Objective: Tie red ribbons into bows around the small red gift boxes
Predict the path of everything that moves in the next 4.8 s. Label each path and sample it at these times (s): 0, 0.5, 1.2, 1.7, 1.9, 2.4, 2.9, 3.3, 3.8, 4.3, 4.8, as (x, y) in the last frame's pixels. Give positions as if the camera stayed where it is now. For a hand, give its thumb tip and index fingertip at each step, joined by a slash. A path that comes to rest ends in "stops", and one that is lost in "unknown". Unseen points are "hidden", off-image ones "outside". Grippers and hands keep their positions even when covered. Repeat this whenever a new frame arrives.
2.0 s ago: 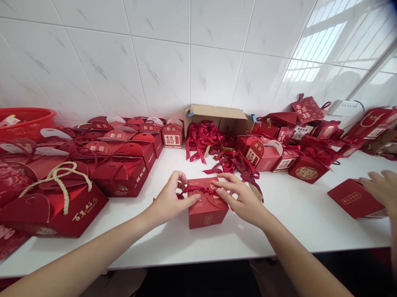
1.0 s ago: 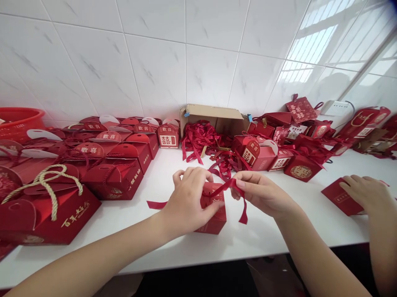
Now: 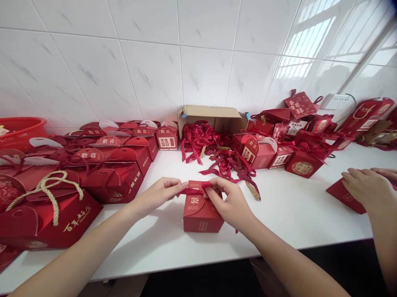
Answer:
red gift box with white and gold label: (202, 210) (197, 209) (197, 213) (194, 214) (193, 214) (194, 211) (194, 212) (194, 214) (195, 214) (192, 223) (193, 223)
red satin ribbon: (200, 190) (201, 174) (195, 188) (199, 196) (199, 195) (194, 194) (197, 195) (196, 201) (196, 198) (194, 205) (186, 210)
left hand: (191, 184)/(176, 197) (207, 163)/(209, 168) (194, 190)/(186, 196) (192, 187)/(190, 193) (193, 188)/(191, 189) (189, 192)/(195, 194) (186, 193)/(193, 193) (184, 191)/(184, 188) (183, 187)/(192, 189) (177, 209)/(181, 211) (180, 198)/(179, 203)
right hand: (206, 189)/(203, 192) (200, 191)/(197, 197) (200, 192)/(193, 189) (198, 191)/(198, 202) (199, 187)/(198, 199) (205, 195)/(197, 195) (207, 194)/(192, 176) (203, 197)/(186, 192) (200, 207)/(185, 203) (198, 217)/(185, 218) (196, 220)/(188, 219)

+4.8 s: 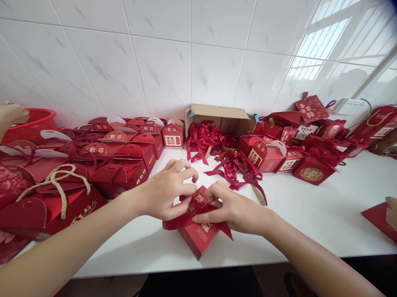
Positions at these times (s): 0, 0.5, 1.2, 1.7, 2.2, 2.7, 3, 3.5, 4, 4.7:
red satin ribbon: (194, 211) (199, 209) (206, 210) (203, 211) (204, 210) (207, 207) stops
left hand: (187, 199)/(186, 204) (199, 199)/(192, 207) (205, 208)/(186, 206) (202, 205)/(191, 208) (206, 200)/(187, 205) (208, 208)/(191, 209) (203, 205)/(193, 209) (205, 200)/(192, 210) (205, 206)/(199, 208) (204, 206)/(186, 208)
right hand: (204, 222)/(195, 221) (216, 203)/(203, 204) (231, 242)/(242, 262) (215, 202)/(207, 193) (214, 206)/(212, 209) (224, 201)/(221, 199) (215, 208)/(215, 204) (213, 197)/(217, 203) (221, 193)/(225, 199) (222, 192)/(226, 200)

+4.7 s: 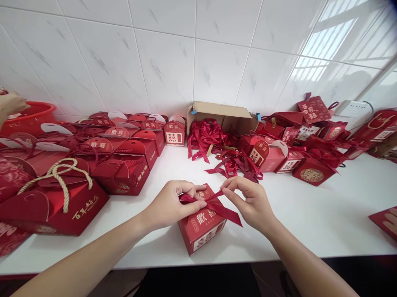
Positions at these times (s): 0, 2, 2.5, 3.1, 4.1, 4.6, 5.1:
red gift box with white and gold label: (202, 221) (328, 186) stops
red satin ribbon: (208, 203) hidden (348, 176) stops
small red gift box with cord loop: (123, 173) (123, 173) (123, 173) (123, 173) (123, 173) (143, 174) (182, 181)
left hand: (207, 203)/(188, 205) (182, 174)/(187, 179) (193, 193)/(192, 190) (195, 203)/(198, 194) (135, 175)/(122, 164) (146, 186)/(141, 177) (167, 198)/(179, 196)
right hand: (225, 189)/(229, 198) (305, 174)/(304, 175) (256, 179)/(259, 186) (231, 170)/(230, 168) (227, 150)/(227, 152) unknown

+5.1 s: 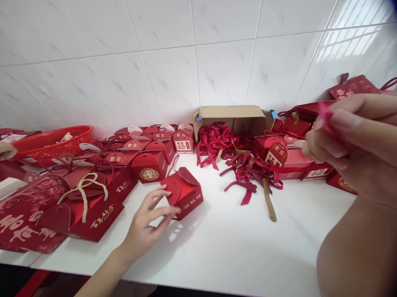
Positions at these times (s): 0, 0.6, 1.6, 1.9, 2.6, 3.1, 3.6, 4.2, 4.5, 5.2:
small red gift box with cord loop: (184, 193) (203, 195) (205, 195) (208, 196) (212, 201) stops
red satin ribbon: hidden (242, 190) (228, 141) (226, 165) (223, 200) (223, 203) (188, 190) (196, 192) (204, 188) (206, 190)
left hand: (168, 212)/(178, 210) (205, 187)/(206, 180) (198, 186)/(194, 177) (195, 181)/(193, 181) (194, 183)/(197, 179) (199, 176)/(193, 187) (161, 147)/(161, 147) (179, 202)/(177, 212) (189, 201)/(195, 187) (172, 189)/(170, 192)

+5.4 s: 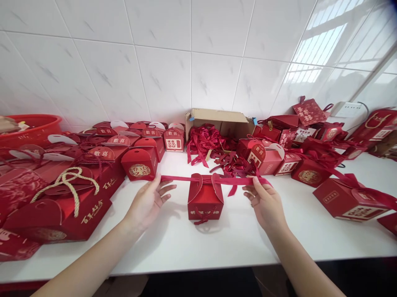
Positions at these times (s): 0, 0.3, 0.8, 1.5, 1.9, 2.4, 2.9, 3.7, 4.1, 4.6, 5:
red satin ribbon: (206, 180) (207, 178) (206, 178) (206, 180) (208, 180) (212, 124) (209, 138) (207, 186) stops
left hand: (162, 176)/(163, 180) (164, 138)/(168, 148) (185, 120)/(187, 121) (192, 119)/(192, 119) (197, 118)/(196, 117) (216, 126)/(204, 120) (204, 127)/(203, 122) (154, 177)/(165, 175) (189, 181)/(184, 181) (198, 190)/(179, 192) (195, 187)/(185, 175)
right hand: (252, 177)/(251, 181) (258, 146)/(253, 148) (236, 124)/(232, 129) (241, 116)/(239, 116) (241, 114)/(239, 114) (216, 130)/(209, 127) (225, 134)/(208, 140) (271, 190)/(271, 196) (234, 181)/(232, 185) (219, 186)/(230, 194) (230, 180)/(235, 194)

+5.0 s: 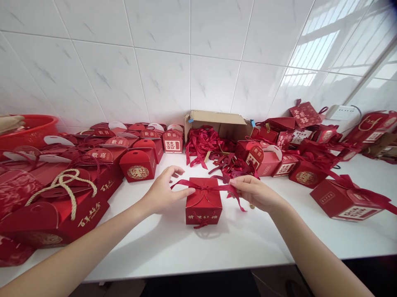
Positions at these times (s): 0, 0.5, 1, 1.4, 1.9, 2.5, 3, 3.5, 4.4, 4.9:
small red gift box with cord loop: (203, 201) (203, 201) (203, 201) (203, 201) (203, 201) (199, 206) (197, 206) (194, 219) (193, 221) (197, 218)
red satin ribbon: (204, 187) (214, 179) (206, 179) (199, 179) (205, 179) (200, 184) (202, 183) (205, 203) stops
left hand: (195, 188)/(184, 176) (204, 175)/(199, 158) (196, 178)/(189, 180) (200, 181)/(183, 191) (203, 182)/(199, 180) (199, 184)/(197, 188) (199, 180)/(198, 181) (199, 197)/(200, 198) (190, 199)/(195, 200) (196, 197)/(198, 198)
right hand: (229, 181)/(234, 194) (221, 184)/(216, 181) (210, 179)/(207, 185) (205, 184)/(203, 187) (204, 181)/(207, 195) (206, 186)/(201, 187) (204, 184)/(199, 190) (214, 203)/(209, 194) (215, 195)/(200, 194) (217, 195)/(199, 202)

